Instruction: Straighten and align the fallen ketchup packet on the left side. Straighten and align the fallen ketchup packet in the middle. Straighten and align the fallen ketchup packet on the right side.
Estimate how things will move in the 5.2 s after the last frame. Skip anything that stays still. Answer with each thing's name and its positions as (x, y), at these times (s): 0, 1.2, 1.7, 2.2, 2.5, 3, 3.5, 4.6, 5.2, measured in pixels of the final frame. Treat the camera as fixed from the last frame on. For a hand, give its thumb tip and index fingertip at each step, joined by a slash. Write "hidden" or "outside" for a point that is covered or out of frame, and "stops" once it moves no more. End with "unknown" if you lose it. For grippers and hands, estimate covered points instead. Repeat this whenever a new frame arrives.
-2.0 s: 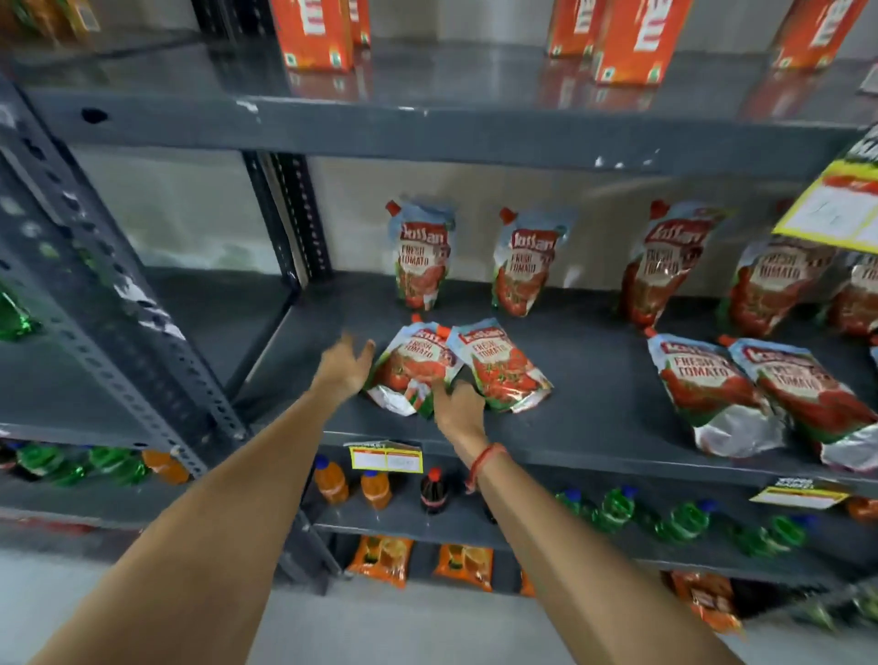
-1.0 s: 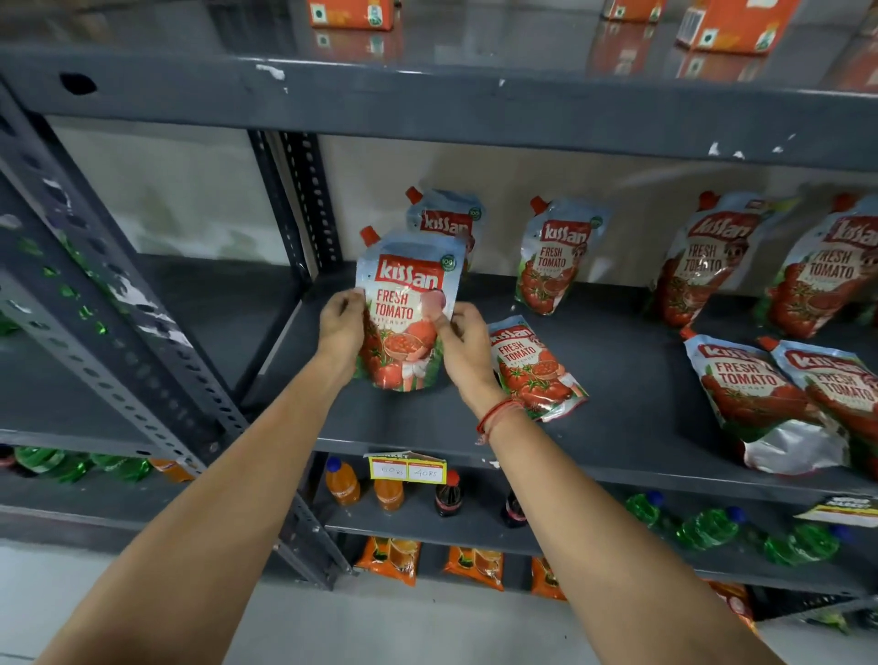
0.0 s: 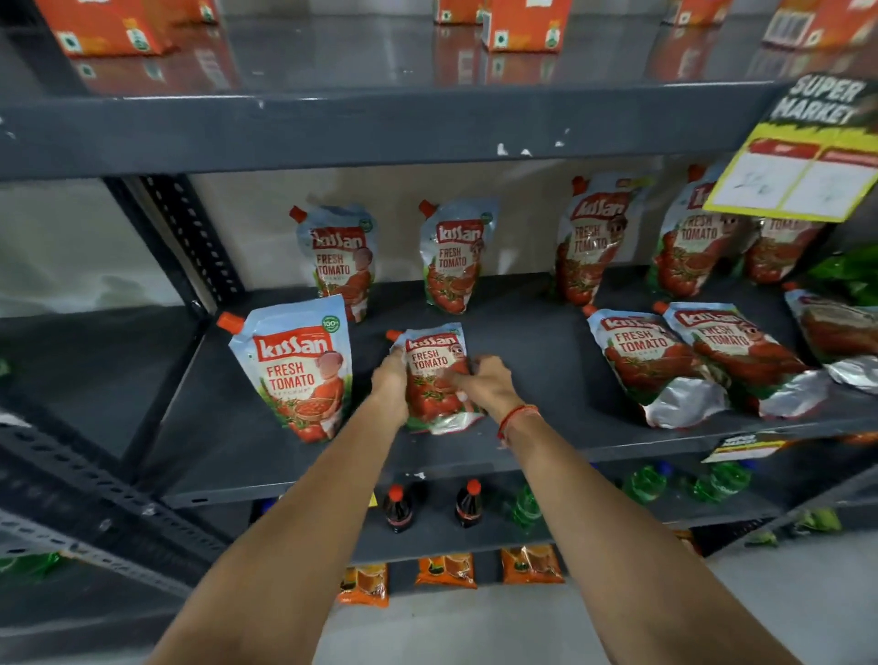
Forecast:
small Kissan ketchup pouch: (436, 377) (440, 355) stops
large Kissan ketchup pouch: (654, 365) (627, 367) (624, 368) (595, 381) (610, 351) (627, 323) (615, 322) stops
large Kissan ketchup pouch: (745, 357) (745, 357) (745, 357) (745, 357) (745, 357) (745, 357) (733, 357) (797, 313) (824, 295)
left hand: (405, 341)/(417, 359) (573, 357)/(568, 356) (612, 355)/(605, 358) (586, 353)/(569, 366) (607, 298)/(618, 320) (611, 273)/(633, 294) (677, 344)/(675, 344) (780, 247)/(781, 262) outside/(875, 314)
right hand: (439, 374)/(452, 373) (639, 318)/(646, 318) (655, 342)/(664, 342) (645, 342)/(641, 355) (653, 313)/(644, 326) (689, 284)/(678, 279) (779, 319)/(779, 339) (844, 250)/(823, 255) outside

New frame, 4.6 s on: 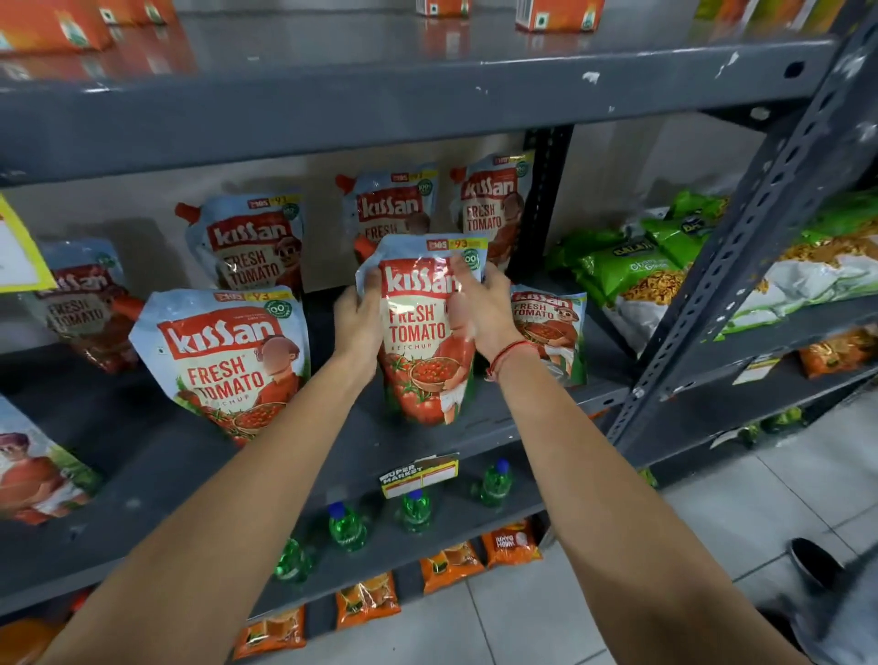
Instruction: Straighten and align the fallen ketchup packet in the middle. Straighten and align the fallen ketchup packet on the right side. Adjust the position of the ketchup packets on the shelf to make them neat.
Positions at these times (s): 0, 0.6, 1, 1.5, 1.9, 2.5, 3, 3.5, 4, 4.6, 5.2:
large Kissan ketchup pouch: (424, 329) (420, 312) (420, 312) (420, 312) (420, 312) (420, 312) (420, 312) (420, 312) (435, 334) (451, 339) (461, 344)
large Kissan ketchup pouch: (550, 330) (526, 336) (531, 338) (529, 357) (559, 301) (558, 298) (576, 304) (588, 305) stops
left hand: (374, 265)/(393, 279) (483, 362)/(459, 327) (510, 310)/(484, 319) (509, 302)/(516, 329) (542, 237)/(544, 260) (557, 369)/(529, 333) (572, 376)/(538, 342) (414, 390)/(387, 377) (431, 411)/(404, 376) (438, 415)/(414, 383) (228, 444)/(195, 416)
right hand: (451, 257)/(445, 263) (525, 269)/(530, 279) (539, 325)/(551, 336) (553, 315)/(551, 340) (605, 246)/(595, 261) (563, 327)/(567, 311) (580, 334)/(582, 325) (459, 373)/(490, 340) (442, 393)/(455, 367) (454, 405)/(484, 372) (277, 432)/(331, 378)

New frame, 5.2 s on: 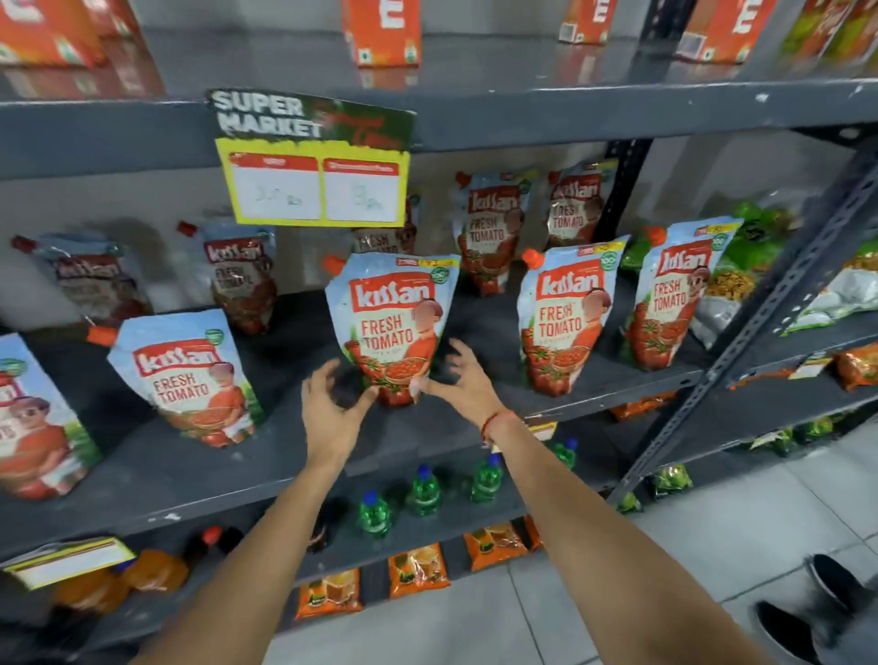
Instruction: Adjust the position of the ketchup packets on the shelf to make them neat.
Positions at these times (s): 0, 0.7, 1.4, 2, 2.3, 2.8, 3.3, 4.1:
small Kissan ketchup pouch: (33, 425) (33, 425) (33, 425) (33, 425) (33, 425) (33, 425) (33, 425) (64, 433)
small Kissan ketchup pouch: (187, 378) (187, 378) (187, 378) (215, 374) (232, 385) (232, 395) stops
large Kissan ketchup pouch: (391, 326) (433, 339) (435, 342) stops
left hand: (377, 389)/(344, 366) (420, 409)/(399, 376) (406, 416)/(377, 377) (196, 438)/(158, 392) (212, 449)/(204, 418) (209, 460)/(192, 422) outside (29, 511)/(28, 479)
right hand: (415, 383)/(448, 344) (443, 403)/(453, 371) (444, 406)/(468, 382) (217, 437)/(258, 383) (242, 443)/(265, 410) (246, 456)/(276, 423) (50, 496)/(118, 429) (59, 499)/(99, 461)

